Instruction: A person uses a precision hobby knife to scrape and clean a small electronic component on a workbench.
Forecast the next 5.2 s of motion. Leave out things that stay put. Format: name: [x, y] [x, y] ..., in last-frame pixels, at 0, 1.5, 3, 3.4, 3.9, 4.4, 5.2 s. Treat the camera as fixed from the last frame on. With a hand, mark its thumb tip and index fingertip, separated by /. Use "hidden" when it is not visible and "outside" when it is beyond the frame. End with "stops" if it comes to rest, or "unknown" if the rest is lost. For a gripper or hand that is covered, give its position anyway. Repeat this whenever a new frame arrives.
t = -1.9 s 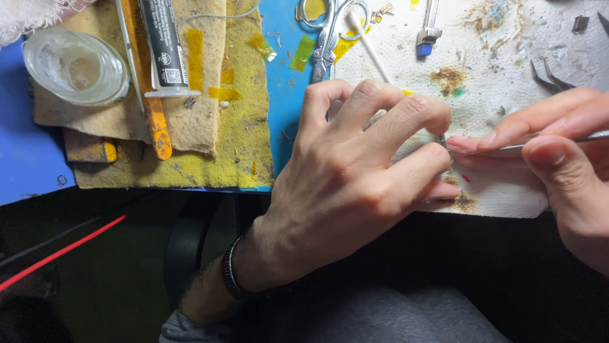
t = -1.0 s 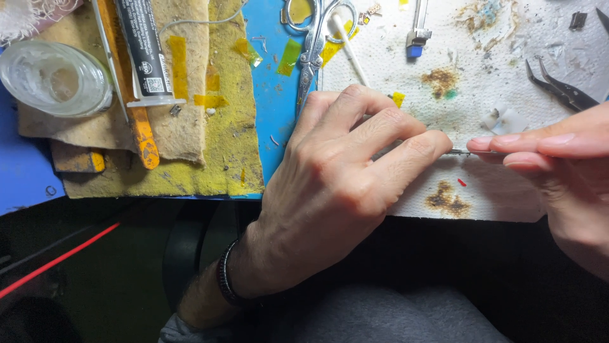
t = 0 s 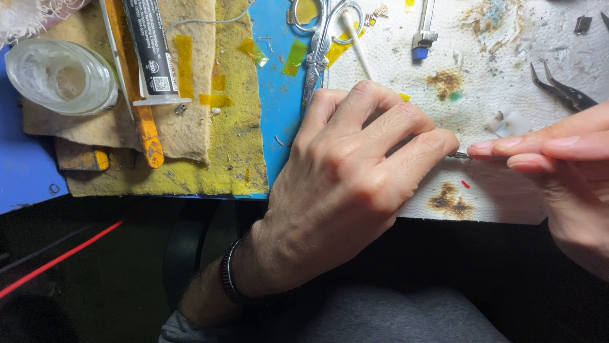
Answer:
small dark circuit board: [458, 155] [449, 154] [446, 156] stops
left hand: [435, 137]/[442, 145] [425, 142]/[409, 166] [420, 144]/[409, 167] stops
right hand: [527, 150]/[519, 152] [505, 151]/[515, 161] [514, 156]/[537, 150] [515, 149]/[532, 149] [513, 157]/[537, 149] stops

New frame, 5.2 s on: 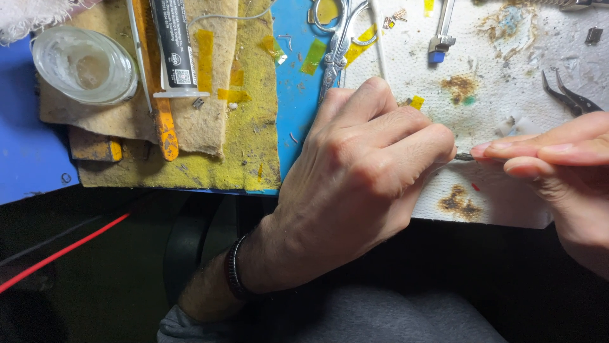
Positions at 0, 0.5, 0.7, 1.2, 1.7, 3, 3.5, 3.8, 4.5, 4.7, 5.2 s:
left hand: [436, 144]/[423, 166] [439, 144]/[421, 166] [439, 146]/[427, 163] [443, 141]/[434, 158] [434, 142]/[422, 163] [442, 143]/[433, 159] [440, 144]/[428, 163] [439, 140]/[430, 162] [437, 149]/[427, 162] [436, 149]/[425, 162] [437, 148]/[430, 162]
right hand: [524, 160]/[544, 154] [539, 154]/[556, 148] [535, 149]/[522, 169] [528, 164]/[546, 158] [529, 156]/[518, 162] [523, 157]/[544, 147] [532, 157]/[547, 154] [528, 163]/[538, 156] [542, 147]/[546, 147] [541, 155]/[559, 153] [541, 165]/[560, 155]

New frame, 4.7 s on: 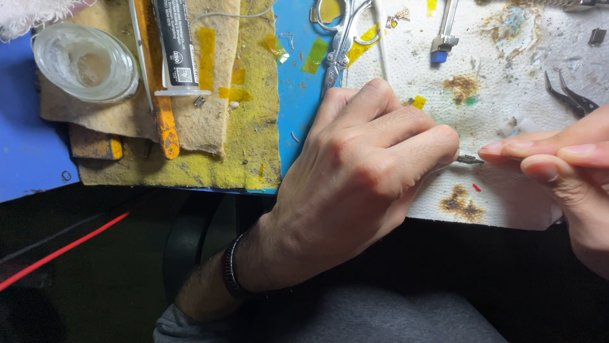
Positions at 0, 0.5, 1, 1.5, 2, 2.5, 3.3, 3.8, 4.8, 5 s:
metal precision hobby knife: [540, 160] [543, 165] [538, 168] [532, 166] [532, 170] [535, 167] [534, 166] [539, 164] [533, 177] [530, 180]
left hand: [439, 150]/[428, 163] [440, 149]/[433, 163] [447, 147]/[441, 158] [449, 141]/[444, 160] [444, 140]/[436, 162] [448, 146]/[436, 163] [435, 154]/[428, 164] [441, 149]/[428, 165] [445, 141]/[439, 161] [452, 147]/[442, 162]
right hand: [544, 157]/[562, 154] [543, 167]/[563, 157] [535, 168]/[551, 159] [524, 159]/[517, 166] [524, 161]/[511, 169] [525, 156]/[503, 167] [524, 157]/[510, 167] [540, 160]/[553, 158] [528, 170]/[542, 175] [515, 169]/[517, 186]

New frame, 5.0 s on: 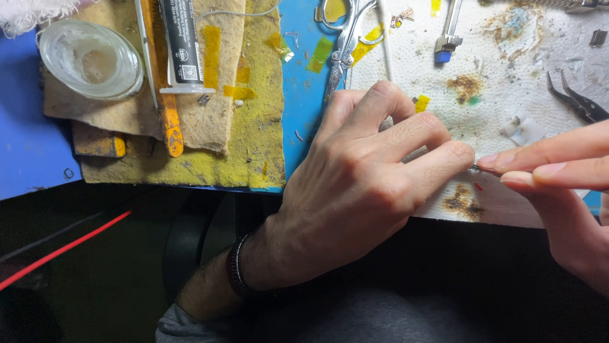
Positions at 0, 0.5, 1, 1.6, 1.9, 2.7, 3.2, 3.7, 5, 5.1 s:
metal precision hobby knife: [533, 180] [534, 177] [533, 175] [539, 168] [543, 163] [540, 170] [536, 167] [543, 159] [536, 166] [536, 165]
left hand: [458, 145]/[448, 161] [451, 148]/[438, 167] [448, 147]/[438, 166] [441, 151]/[437, 160] [442, 150]/[435, 159] [448, 146]/[446, 157] [448, 145]/[443, 158] [442, 151]/[439, 161] stops
right hand: [518, 169]/[520, 186] [516, 158]/[499, 165] [522, 169]/[514, 173] [534, 169]/[555, 159] [544, 162]/[551, 157] [538, 169]/[559, 161] [526, 160]/[521, 168] [541, 158]/[543, 157] [528, 161]/[536, 160] [533, 161]/[557, 152]

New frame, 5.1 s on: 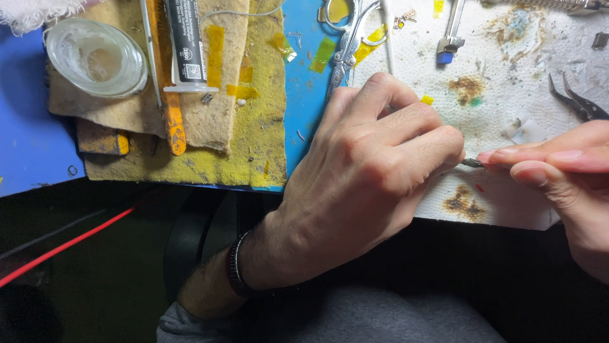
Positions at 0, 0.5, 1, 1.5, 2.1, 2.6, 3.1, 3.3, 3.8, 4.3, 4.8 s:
metal precision hobby knife: [538, 167] [543, 152] [535, 157] [540, 148] [551, 148] [548, 158] [552, 146] [546, 151] [538, 151] stops
small dark circuit board: [471, 163] [466, 157] [459, 153] [457, 154] [461, 154] [466, 151] [465, 148] [459, 149] stops
left hand: [445, 148]/[437, 162] [450, 154]/[449, 148] [456, 164]/[436, 147] [453, 169]/[438, 144] [453, 172]/[444, 143] [455, 151]/[445, 155] [458, 147]/[439, 141] [453, 156]/[440, 137] [450, 157]/[440, 136] [450, 157]/[435, 139] [450, 159]/[434, 140]
right hand: [535, 162]/[559, 154] [561, 151]/[577, 137] [515, 157]/[542, 152] [526, 146]/[544, 138] [541, 142]/[544, 146] [541, 146]/[533, 153] [529, 146]/[554, 135] [515, 144]/[509, 142] [515, 148]/[525, 143] [514, 150]/[530, 149] [513, 153]/[533, 150]

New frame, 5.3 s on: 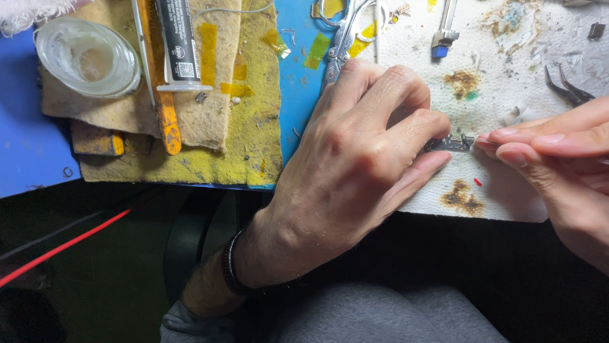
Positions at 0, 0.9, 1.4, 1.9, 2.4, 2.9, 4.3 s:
metal precision hobby knife: [533, 148] [552, 143] [566, 142] [556, 156] [554, 160] [540, 155] [538, 161]
small dark circuit board: [452, 144] [476, 152] [477, 156] [478, 155] [479, 155] [466, 153] [467, 153]
left hand: [447, 152]/[429, 137] [472, 196]/[470, 180] [460, 142]/[451, 133] [459, 140]/[473, 109] [473, 146]/[456, 154] [450, 146]/[467, 92] [459, 146]/[434, 147]
right hand: [509, 145]/[524, 147] [542, 128]/[545, 130] [565, 130]/[568, 126] [556, 150]/[564, 143] [555, 155]/[565, 144] [536, 146]/[559, 136] [514, 147]/[533, 156]

